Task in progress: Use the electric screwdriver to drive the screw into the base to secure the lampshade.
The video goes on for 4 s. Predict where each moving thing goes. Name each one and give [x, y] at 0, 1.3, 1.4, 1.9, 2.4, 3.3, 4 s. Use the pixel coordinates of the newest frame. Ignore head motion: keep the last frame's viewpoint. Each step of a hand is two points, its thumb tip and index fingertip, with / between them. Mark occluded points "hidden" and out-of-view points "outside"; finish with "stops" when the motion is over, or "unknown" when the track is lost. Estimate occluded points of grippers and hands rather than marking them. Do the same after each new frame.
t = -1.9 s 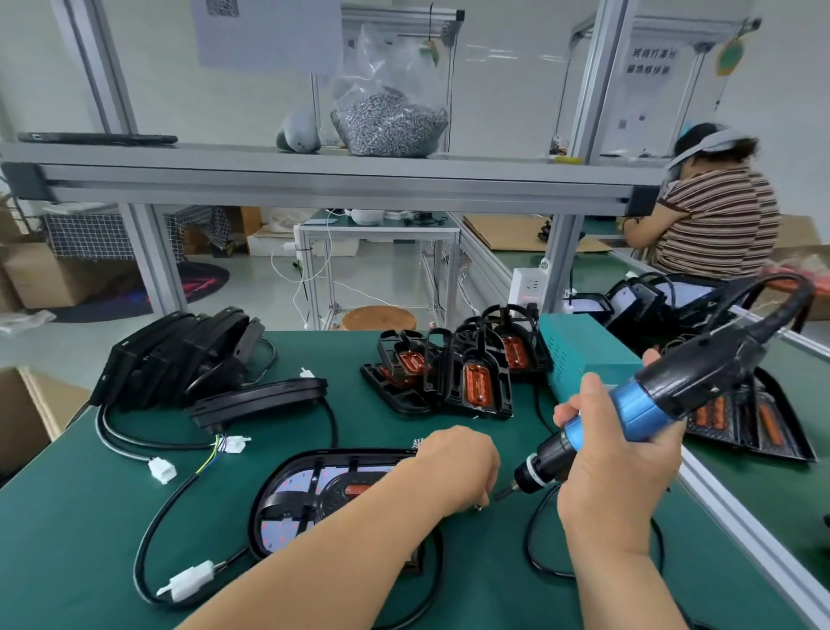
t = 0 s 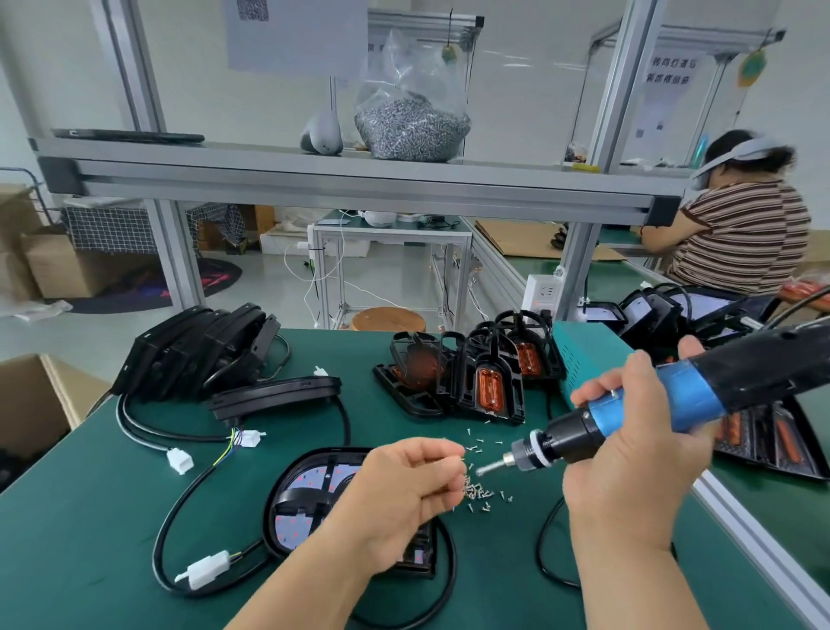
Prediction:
blue and black electric screwdriver: hidden hidden hidden [510, 363] [493, 368] [501, 373] [609, 359]
assembled black lamp with orange strips: [340, 504] [340, 504] [340, 504] [351, 511] [351, 510] [359, 509] [338, 511]

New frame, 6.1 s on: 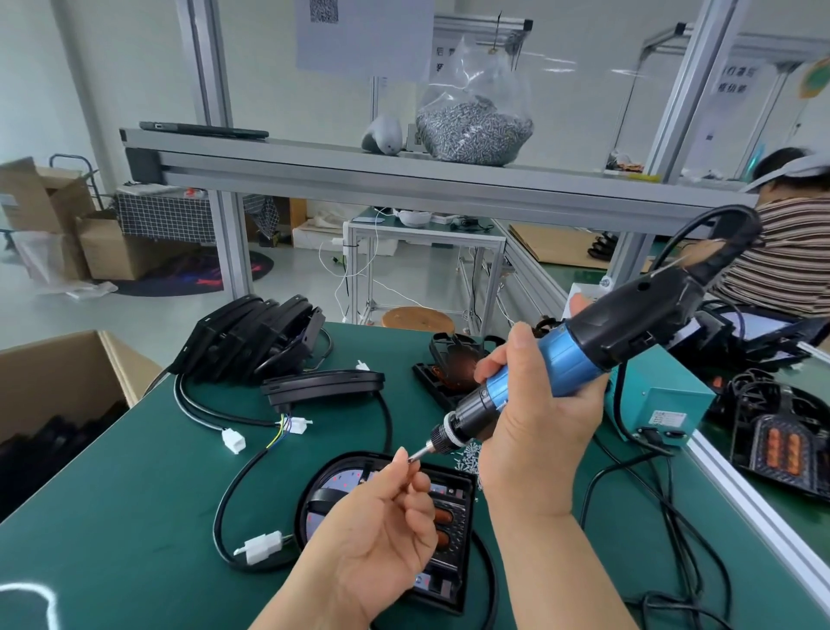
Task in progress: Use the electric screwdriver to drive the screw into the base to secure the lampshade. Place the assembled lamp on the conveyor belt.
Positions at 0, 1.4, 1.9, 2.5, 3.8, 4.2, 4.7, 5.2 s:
blue and black electric screwdriver: [571, 356] [510, 402] [491, 404] [479, 407] [512, 393] [591, 389] [604, 491] [603, 508]
assembled black lamp with orange strips: [383, 520] [351, 492] stops
small silver screw: [410, 460] [411, 517] [410, 519] hidden hidden hidden hidden hidden
left hand: [413, 453]/[425, 470] [342, 436]/[348, 445] [342, 437]/[346, 449] [341, 436]/[345, 446] [344, 439]/[350, 445] stops
right hand: [512, 326]/[570, 292] [459, 389]/[486, 369] [437, 400]/[457, 385] [426, 399]/[454, 383] [466, 378]/[481, 374] [557, 348]/[558, 358] [597, 467]/[630, 440] [601, 503]/[609, 471]

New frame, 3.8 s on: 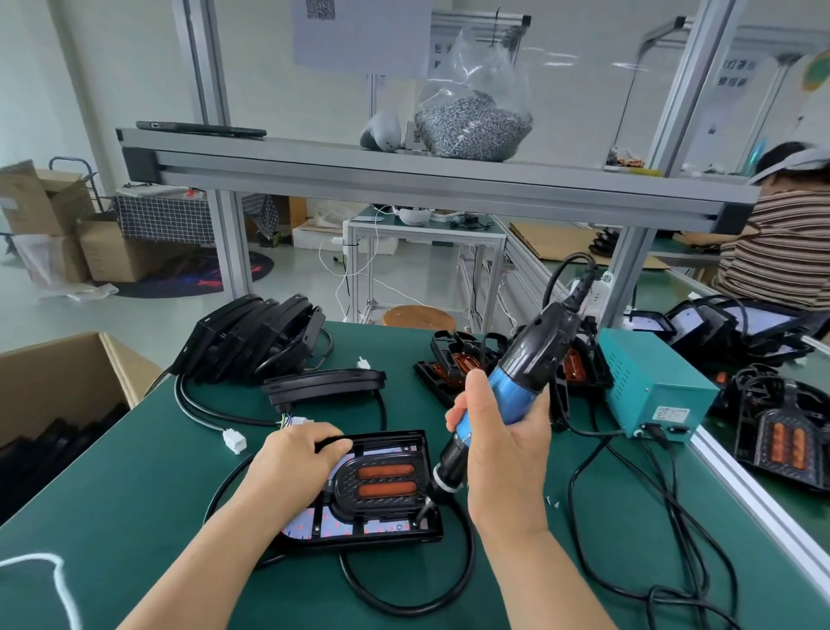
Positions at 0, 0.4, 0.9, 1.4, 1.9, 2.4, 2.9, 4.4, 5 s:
blue and black electric screwdriver: [514, 390] [593, 385] [606, 488] [604, 505] [613, 510] stops
assembled black lamp with orange strips: [354, 491] [356, 494] [355, 494] [356, 492] [345, 437] [404, 456] [437, 449] [499, 375] [520, 361]
left hand: [346, 438]/[352, 444] [346, 438]/[352, 446] [347, 439]/[353, 448] [348, 440]/[354, 447] [322, 406]/[338, 415] [345, 446]/[361, 458] [354, 503]/[326, 485] [385, 429]/[373, 449] [317, 382]/[291, 347]
right hand: [467, 375]/[483, 372] [560, 344]/[561, 354] [601, 464]/[633, 437] [605, 500]/[613, 467] [422, 454]/[453, 420] [377, 464]/[390, 452] [435, 460]/[426, 436] [518, 383]/[489, 360] [525, 381]/[493, 355]

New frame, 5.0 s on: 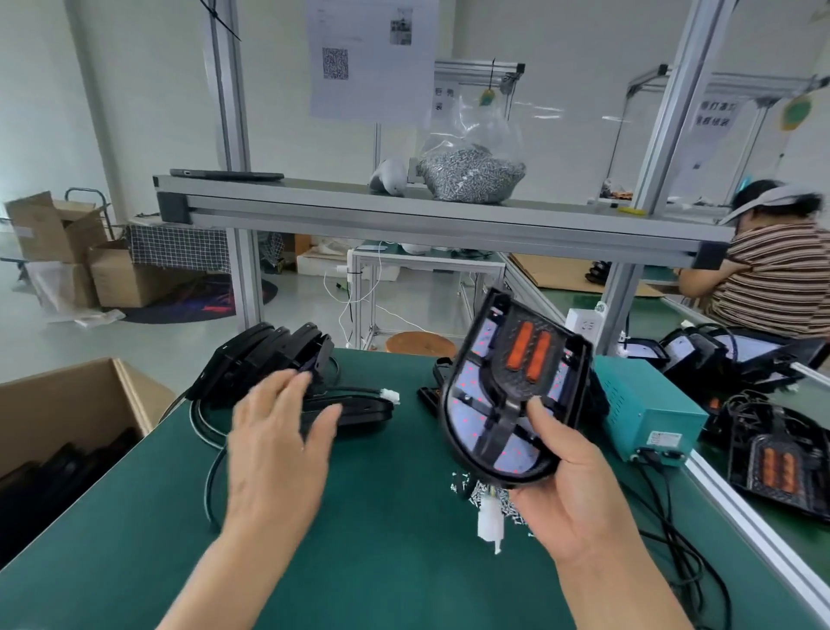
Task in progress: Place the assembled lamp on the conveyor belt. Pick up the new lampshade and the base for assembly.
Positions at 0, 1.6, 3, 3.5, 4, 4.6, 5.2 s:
assembled black lamp with orange strips: [516, 387] outside hidden hidden hidden hidden hidden
black lamp base with white LED board: [345, 413] [345, 413] [345, 413] [345, 413] [336, 412] [386, 478] [390, 502]
left hand: [331, 406]/[306, 374] outside outside [412, 438]/[429, 446] [347, 419]/[358, 408] [420, 489]/[421, 496] [236, 499]/[232, 490]

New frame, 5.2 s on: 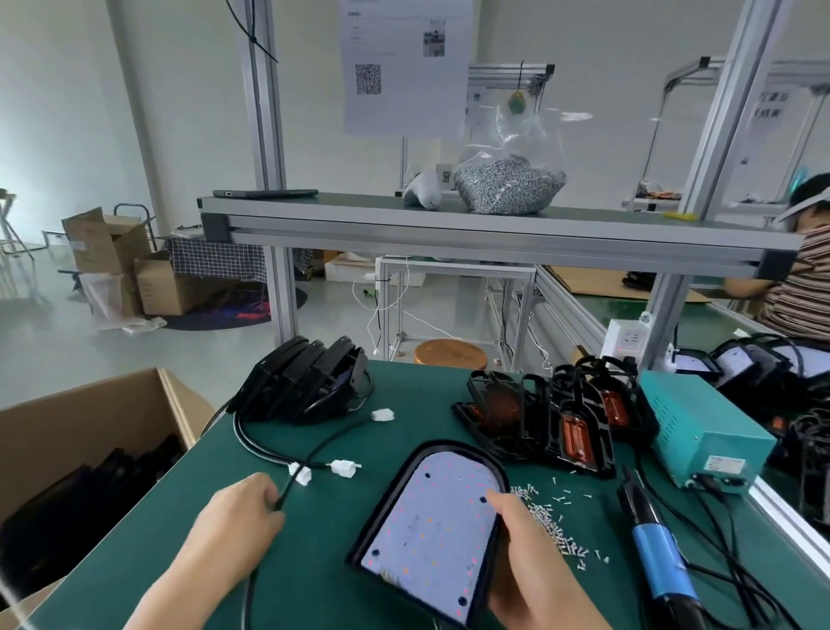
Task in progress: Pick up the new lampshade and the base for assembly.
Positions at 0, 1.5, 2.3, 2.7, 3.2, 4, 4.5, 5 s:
black lamp base with white LED board: [432, 530] [440, 572] [453, 575] [453, 575] [453, 575] [458, 602] [459, 607] [458, 595]
black lampshade with orange strips: [577, 434] [577, 434] [582, 399] [492, 393] [464, 429] [461, 574] [461, 582] [453, 576]
left hand: [276, 518]/[272, 509] [430, 501]/[449, 513] [474, 480]/[481, 479] [482, 386]/[484, 385] [474, 459]/[466, 410] outside/[491, 569] [454, 611]/[484, 579] [433, 524]/[430, 478]
right hand: [479, 488]/[447, 499] [532, 491]/[538, 527] [563, 433]/[568, 451] [473, 455]/[475, 447] [428, 500]/[437, 496] [504, 496]/[485, 517] [492, 513]/[474, 535] [483, 524]/[477, 537]

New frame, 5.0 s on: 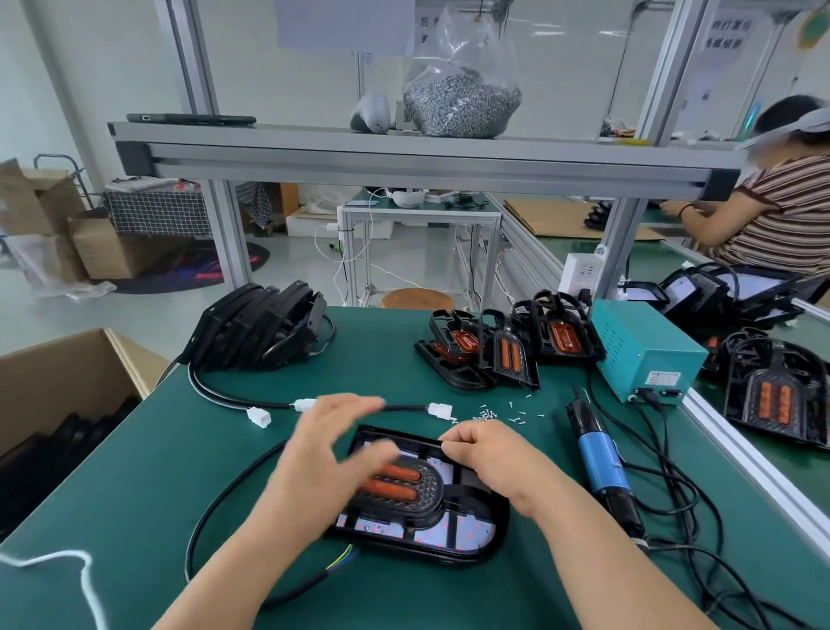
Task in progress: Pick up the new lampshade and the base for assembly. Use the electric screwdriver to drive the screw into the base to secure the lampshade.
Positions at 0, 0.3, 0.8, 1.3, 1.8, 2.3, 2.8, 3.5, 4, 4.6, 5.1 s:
blue and black electric screwdriver: [604, 465] [604, 465] [604, 465] [604, 465] [607, 465] [626, 398] [642, 358] [657, 349] [665, 349] [678, 346] [671, 307]
black lamp base with white LED board: [418, 507] [419, 497] [418, 490] [417, 478] [450, 472] stops
black lampshade with orange strips: [412, 491] [413, 487] [411, 481] [411, 466] [459, 456] stops
left hand: [390, 446]/[386, 405] [382, 443]/[384, 460] [377, 440]/[382, 450] [374, 434]/[365, 461] [405, 419]/[381, 396] [559, 463]/[540, 458] [549, 473]/[539, 466] [552, 470]/[545, 459] [563, 465]/[564, 468] [567, 463]/[563, 458] [487, 419]/[493, 421]
right hand: [442, 445]/[436, 457] [442, 438]/[434, 440] [465, 509]/[451, 469] [541, 409]/[578, 388] [579, 470]/[598, 450] [578, 387]/[585, 386] [586, 343]/[602, 335] [601, 334]/[621, 327] [604, 333]/[628, 326] [619, 330]/[644, 329] [616, 291]/[641, 287]

